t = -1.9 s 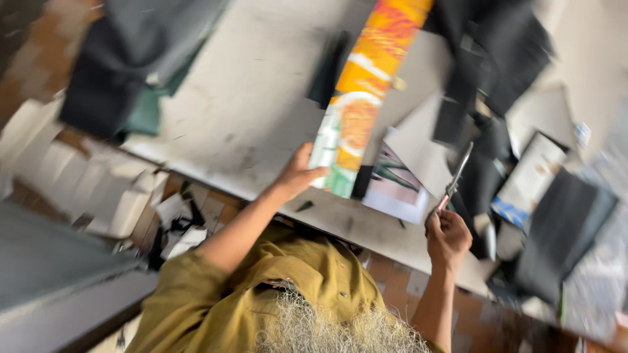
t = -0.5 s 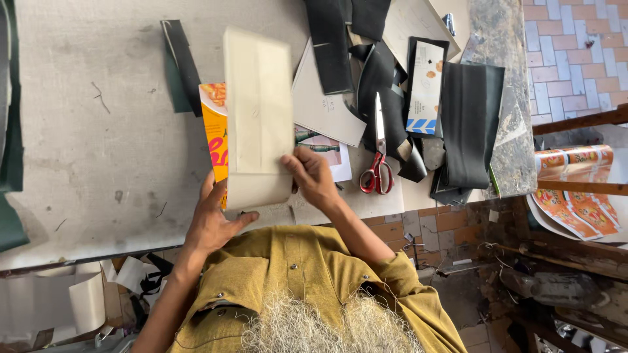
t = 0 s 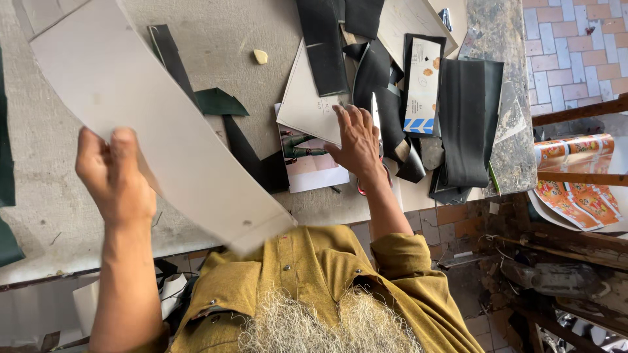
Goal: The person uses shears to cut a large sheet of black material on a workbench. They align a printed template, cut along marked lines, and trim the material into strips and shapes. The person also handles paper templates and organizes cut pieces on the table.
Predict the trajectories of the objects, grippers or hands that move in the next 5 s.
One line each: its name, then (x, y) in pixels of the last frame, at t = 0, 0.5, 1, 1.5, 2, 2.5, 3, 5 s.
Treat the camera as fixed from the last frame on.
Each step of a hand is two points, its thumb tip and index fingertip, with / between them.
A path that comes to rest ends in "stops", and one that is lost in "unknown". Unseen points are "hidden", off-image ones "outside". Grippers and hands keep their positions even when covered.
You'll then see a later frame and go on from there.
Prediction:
long cardboard template with orange printed side: (147, 118) (173, 105) (188, 116) (172, 102) (161, 102) (159, 102) (164, 98) hidden
white angular template with handwriting: (312, 103) (281, 105) (223, 168) (227, 173) (224, 171) (223, 171) (226, 164) hidden
small white template with blue chevrons: (423, 86) (423, 86) (430, 71) (452, 23) (434, 27) (441, 50) outside hidden
beige template with taped edges: (410, 22) (410, 22) (410, 22) (410, 22) (410, 22) (409, 30) outside hidden
left hand: (133, 140)/(139, 150) (177, 140)/(163, 127) (204, 154)/(171, 136) stops
right hand: (322, 143)/(335, 106) (307, 168)/(306, 138) (400, 102)/(433, 83) (445, 47)/(450, 43) (435, 39)/(442, 36) (450, 50)/(445, 41) (508, 6)/(514, 4) outside

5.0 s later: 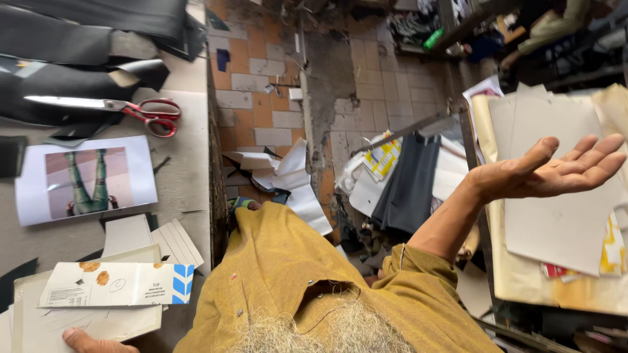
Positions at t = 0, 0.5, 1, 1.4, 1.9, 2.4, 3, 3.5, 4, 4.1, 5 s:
long cardboard template with orange printed side: hidden hidden outside outside (24, 346) (81, 299) outside outside outside outside outside
white angular template with handwriting: hidden hidden (133, 243) (84, 303) (45, 297) (2, 291) (115, 347) outside outside outside outside
small white template with blue chevrons: hidden hidden (109, 291) outside (48, 350) (26, 346) outside outside outside outside outside
beige template with taped edges: hidden hidden (62, 335) outside outside outside outside outside outside outside outside
small dark green scrap: outside outside outside outside outside outside outside outside outside outside (75, 271)
right hand: (550, 139)/(618, 155) (545, 153)/(618, 177) (369, 116)/(383, 103) (243, 169)/(230, 142) (409, 91)/(416, 68) (539, 188)/(575, 193) (265, 152)/(249, 140) (157, 186)/(112, 193) (62, 296)/(7, 270) (21, 309)/outside (106, 258)/(81, 236)

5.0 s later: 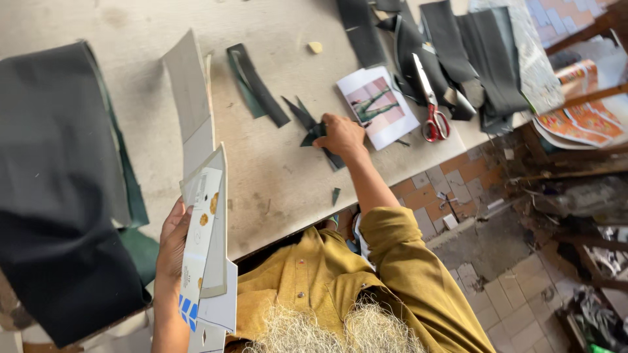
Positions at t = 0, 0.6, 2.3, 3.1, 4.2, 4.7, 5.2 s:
long cardboard template with orange printed side: (198, 142) (193, 155) (195, 181) (103, 78) stops
white angular template with handwriting: (226, 294) (247, 305) (212, 141) stops
small white template with blue chevrons: (199, 245) (207, 256) (164, 131) (153, 141) stops
beige template with taped edges: (214, 221) (225, 244) (202, 131) (159, 118) stops
small dark green scrap: (312, 132) (263, 136) hidden hidden hidden hidden hidden
L-shaped black scrap: (329, 147) (268, 123) hidden hidden hidden hidden hidden
short black strip with a notch: (361, 31) (361, 31) (361, 31) (361, 31) (339, 45) outside outside
left hand: (192, 207)/(202, 190) (192, 219)/(194, 197) (141, 127)/(113, 109) (271, 171)/(266, 163) (278, 144)/(273, 141) stops
right hand: (315, 146)/(325, 125) (250, 117)/(272, 98) (360, 345)/(365, 346) (465, 163)/(465, 161) (333, 37)/(344, 11) outside outside

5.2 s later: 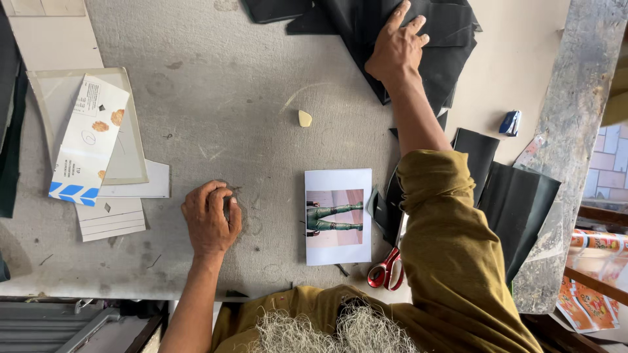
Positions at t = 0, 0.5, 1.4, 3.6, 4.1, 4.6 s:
short black strip with a notch: (442, 27) hidden hidden (361, 210) (334, 194) (287, 165)
black pieces chalk-marked B: (437, 64) (467, 10) hidden (297, 236) (327, 259) (183, 183)
large black panel with curved edge: hidden hidden hidden hidden (182, 132) (182, 68)
right hand: (377, 60)/outside outside (319, 57)/(332, 22) (329, 212)/(338, 198) (345, 229)/(358, 205) (248, 166)/(267, 134)

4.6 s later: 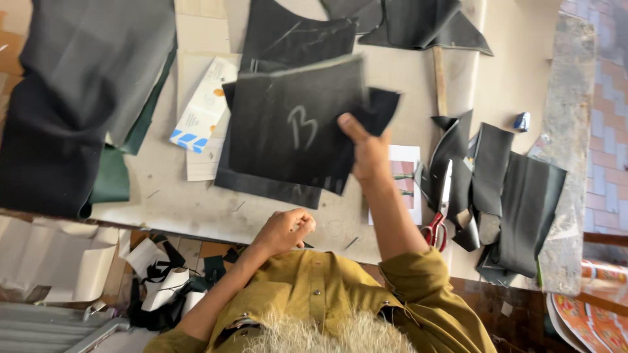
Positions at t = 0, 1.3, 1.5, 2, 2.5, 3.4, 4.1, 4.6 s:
short black strip with a notch: (383, 106) (337, 134) stops
bundle of pointed black panels: (417, 22) (403, 39) (403, 37) (400, 35) outside (278, 119) (269, 132) (269, 132)
left hand: (313, 224)/(310, 228) (265, 194)/(261, 198) (263, 193)/(259, 200) (265, 192)/(261, 197) (275, 177)/(269, 183) (212, 183)/(228, 188) (307, 166)/(300, 139) (305, 169)/(297, 142)
right hand: (342, 120)/(352, 104) (409, 25)/(430, 6) (406, 28)/(426, 10) (410, 24)/(433, 5) outside (323, 110)/(351, 100) (409, 188)/(411, 177) (481, 216)/(485, 194)

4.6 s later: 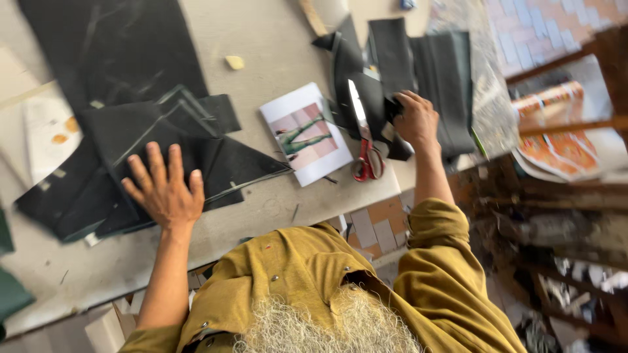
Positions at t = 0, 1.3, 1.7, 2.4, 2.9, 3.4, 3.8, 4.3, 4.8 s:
rectangular black strip: (394, 61) (173, 185) (173, 182) (173, 182) (173, 182) hidden hidden hidden hidden
curved black piece with green backing: (353, 78) (353, 78) (355, 84) (338, 69) (239, 118) (174, 184) (150, 165) (144, 155) (164, 150)
left hand: (200, 168)/(177, 144) (178, 184)/(157, 161) (176, 184)/(156, 161) (176, 183)/(158, 161) (181, 180)/(194, 175) (131, 182)/(144, 172) (127, 140)/(77, 106) (127, 140)/(94, 130) (169, 159)/(140, 138)
right hand: (401, 117)/(396, 93) (310, 147)/(310, 141) (363, 116)/(380, 123) (369, 94)/(378, 93) (269, 82)/(266, 82) (221, 182)/(225, 177) (213, 182)/(217, 175) (215, 175)/(222, 172) (386, 117)/(377, 113)

